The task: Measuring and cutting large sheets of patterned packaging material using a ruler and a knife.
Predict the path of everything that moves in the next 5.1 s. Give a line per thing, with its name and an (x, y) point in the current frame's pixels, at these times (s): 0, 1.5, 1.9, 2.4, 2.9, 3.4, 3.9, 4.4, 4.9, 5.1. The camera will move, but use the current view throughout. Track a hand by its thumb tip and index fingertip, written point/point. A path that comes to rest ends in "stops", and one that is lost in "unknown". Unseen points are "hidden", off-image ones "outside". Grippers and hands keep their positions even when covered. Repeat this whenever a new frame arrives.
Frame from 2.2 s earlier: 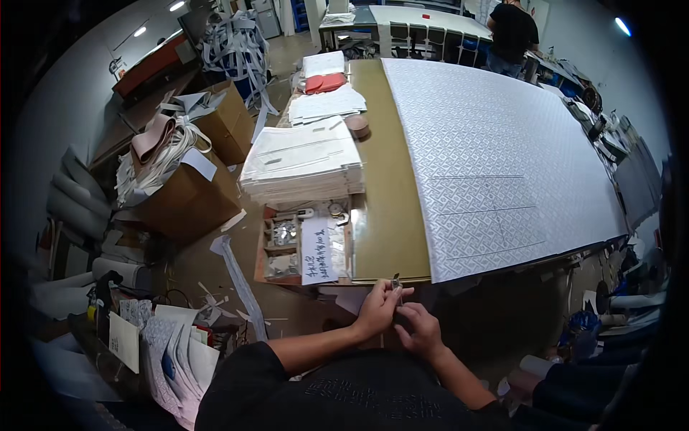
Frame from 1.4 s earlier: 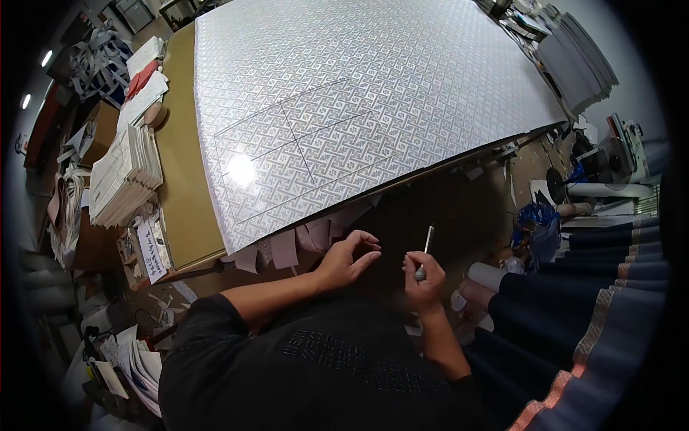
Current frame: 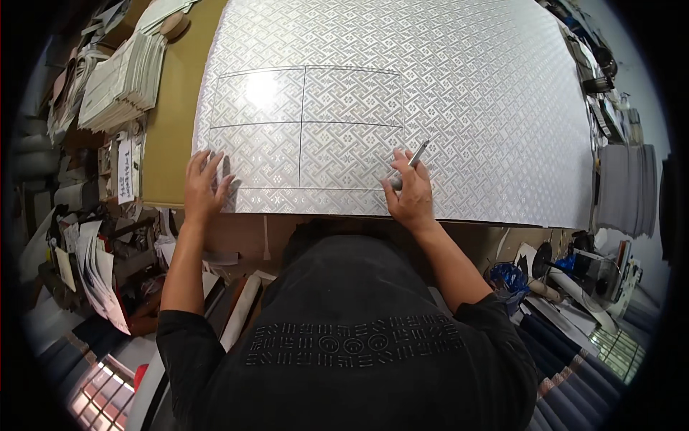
grey-handled craft knife: (410, 164) (410, 172) (424, 207) (421, 204) (419, 200) (417, 192) (415, 93) (415, 89) (415, 67) (366, 62)
left hand: (226, 175)/(218, 154) (281, 163)/(357, 133) (279, 161)/(355, 131) (285, 159)/(365, 129) (288, 160)/(367, 130) (288, 164)/(366, 134) (292, 168)/(370, 137) (293, 167)/(370, 139) (287, 168)/(361, 141) (287, 168)/(361, 139)
right hand: (387, 180)/(395, 162) (382, 187)/(395, 176) (417, 208)/(420, 197) (418, 202)/(422, 196) (413, 199)/(418, 196) (412, 188)/(418, 185) (408, 93)/(415, 92) (409, 89)/(413, 85) (414, 72)/(411, 69) (367, 68)/(364, 62)

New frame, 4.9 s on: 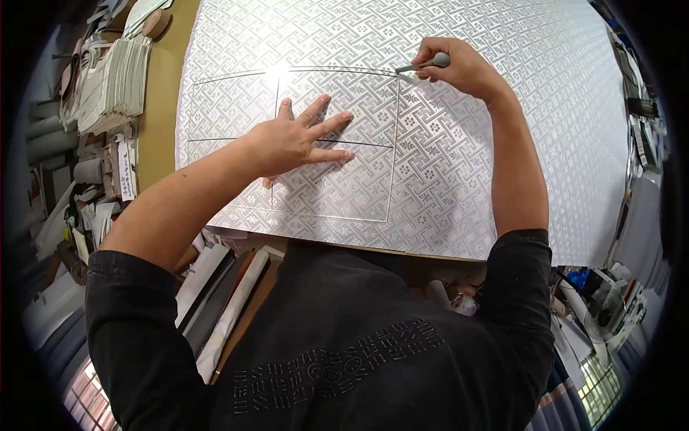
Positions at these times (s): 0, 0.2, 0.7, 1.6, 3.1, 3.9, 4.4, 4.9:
grey-handled craft knife: (423, 65) (358, 57) (348, 57) (216, 61) (263, 64) (414, 227) (409, 216) (390, 221)
clear rectangular template with cross lines: (274, 139) (274, 139) (277, 138) (286, 134) (291, 126) (279, 125) stops
left hand: (265, 183)/(349, 154) (266, 182)/(349, 151) (282, 175)/(334, 128) (318, 148)/(348, 123) (329, 146)/(350, 113) (267, 164)/(336, 106) (262, 159)/(331, 104) (262, 160)/(331, 104)
right hand: (421, 71)/(417, 66) (358, 65)/(355, 58) (340, 65)/(339, 58) (216, 69)/(215, 64) (256, 75)/(257, 65) (408, 230)/(409, 220) (404, 220)/(403, 212) (378, 223)/(375, 216)

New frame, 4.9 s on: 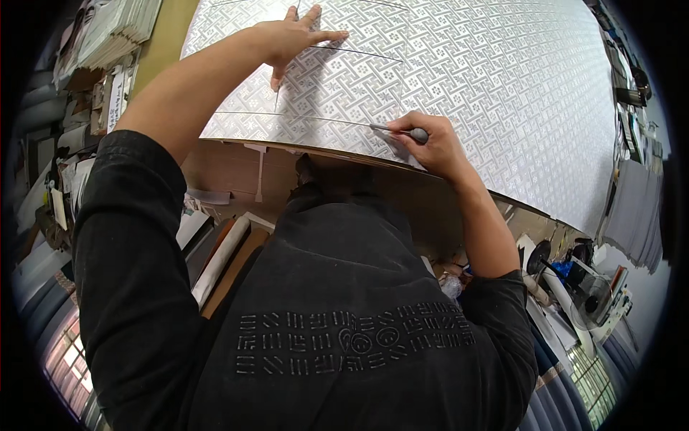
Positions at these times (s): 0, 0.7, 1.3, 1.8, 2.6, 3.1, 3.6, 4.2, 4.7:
grey-handled craft knife: (399, 131) (256, 118) (295, 163) (412, 174) (496, 131) (512, 140) (503, 141) (515, 143) (518, 143)
clear rectangular template with cross lines: (286, 43) (300, 45) (301, 47) (298, 46) (475, 104) (487, 108) (493, 112) (504, 114) (507, 115)
rectangular piece of silver patterned material: hidden hidden hidden hidden (269, 88) (275, 75) (274, 67) (294, 55) (228, 66)
left hand: (266, 80)/(342, 34) (279, 85)/(342, 33) (284, 87)/(345, 29) (282, 90)/(273, 37) (424, 130)/(411, 84) (223, 83)/(197, 76) (229, 75)/(207, 63) (197, 58)/(191, 66) (181, 66)/(160, 53)
right hand: (386, 134)/(384, 126) (254, 122)/(252, 117) (291, 164)/(284, 156) (399, 173)/(403, 162) (475, 137)/(484, 124) (495, 140)/(504, 128) (483, 137)/(496, 128) (495, 138)/(508, 131) (497, 136)/(508, 130)

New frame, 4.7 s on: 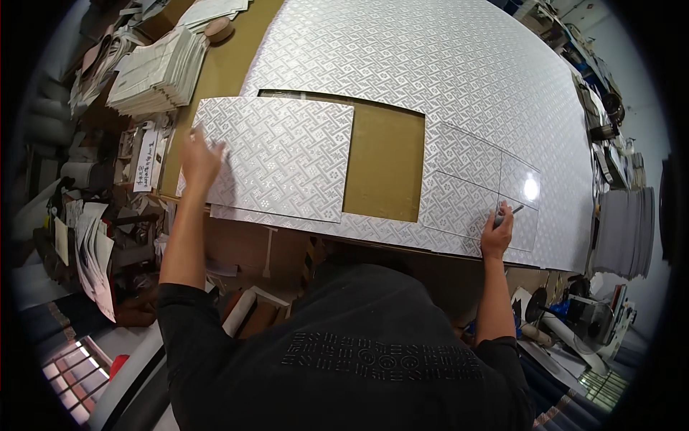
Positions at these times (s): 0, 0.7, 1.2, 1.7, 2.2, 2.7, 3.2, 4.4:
grey-handled craft knife: (508, 214) (500, 215) (531, 234) stops
clear rectangular template with cross lines: (498, 193) (495, 192) (485, 191) stops
left hand: (220, 143)/(200, 124) (429, 227)/(428, 192) (424, 227)/(419, 190) (425, 230)/(425, 191) (421, 226)/(425, 188) (422, 224)/(423, 189) (423, 225)/(423, 189) (427, 229)/(427, 192)
right hand: (491, 212)/(500, 205) (484, 221)/(494, 211) (511, 243)/(528, 229) (511, 243)/(529, 230) (512, 242)/(531, 230) (510, 243)/(528, 231) stops

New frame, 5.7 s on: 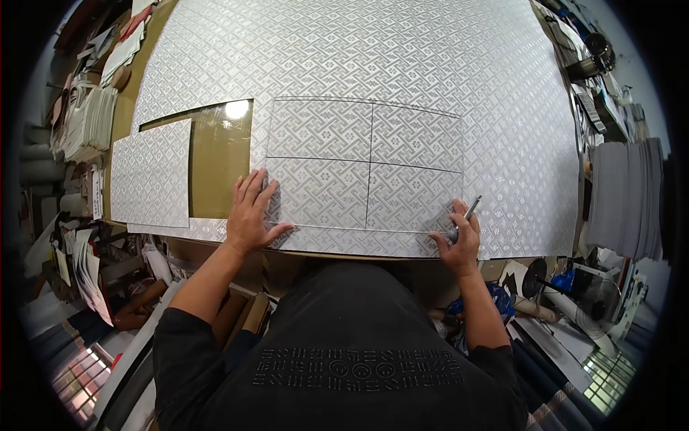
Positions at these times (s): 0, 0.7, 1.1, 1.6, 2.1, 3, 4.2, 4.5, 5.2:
clear rectangular template with cross lines: (370, 162) (368, 165) (361, 169) (361, 169) (363, 169) (367, 170) (361, 173) (361, 172) (373, 169)
right hand: (434, 231)/(453, 215) (431, 235)/(451, 219) (428, 237)/(450, 222) (426, 238)/(450, 223) (427, 240)/(448, 224) (429, 241)/(452, 224) (425, 242)/(449, 227) (427, 243)/(450, 227) (434, 240)/(455, 223)

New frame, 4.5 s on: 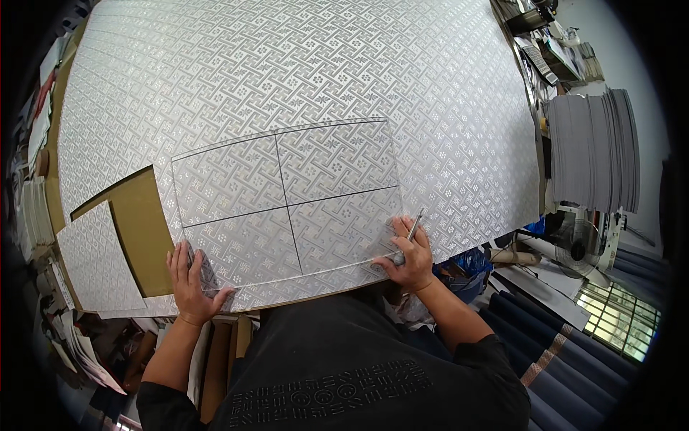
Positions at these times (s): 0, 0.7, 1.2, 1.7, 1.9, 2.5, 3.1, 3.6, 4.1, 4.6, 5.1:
grey-handled craft knife: (409, 237) (416, 236) (413, 231) (410, 226) (408, 225) (397, 228) (404, 228) (421, 258) (421, 251) (415, 232) (408, 178)
clear rectangular template with cross lines: (286, 206) (298, 200) (293, 199) (290, 197) (288, 196) (281, 200) (278, 195) (282, 197) (282, 194) (282, 196) hidden
left hand: (230, 285)/(198, 250) (238, 283)/(205, 249) (234, 279)/(202, 246) (224, 266)/(203, 241) (248, 244)/(245, 218) (273, 249)/(338, 189) (271, 248)/(339, 189) (270, 238)/(344, 182) stops
right hand: (376, 258)/(397, 239) (384, 253)/(402, 232) (381, 249)/(399, 230) (377, 245)/(397, 227) (375, 245)/(395, 227) (367, 254)/(385, 233) (380, 247)/(394, 234) (418, 259)/(420, 251) (417, 249)/(421, 245) (409, 233)/(414, 229) (401, 175)/(407, 172)

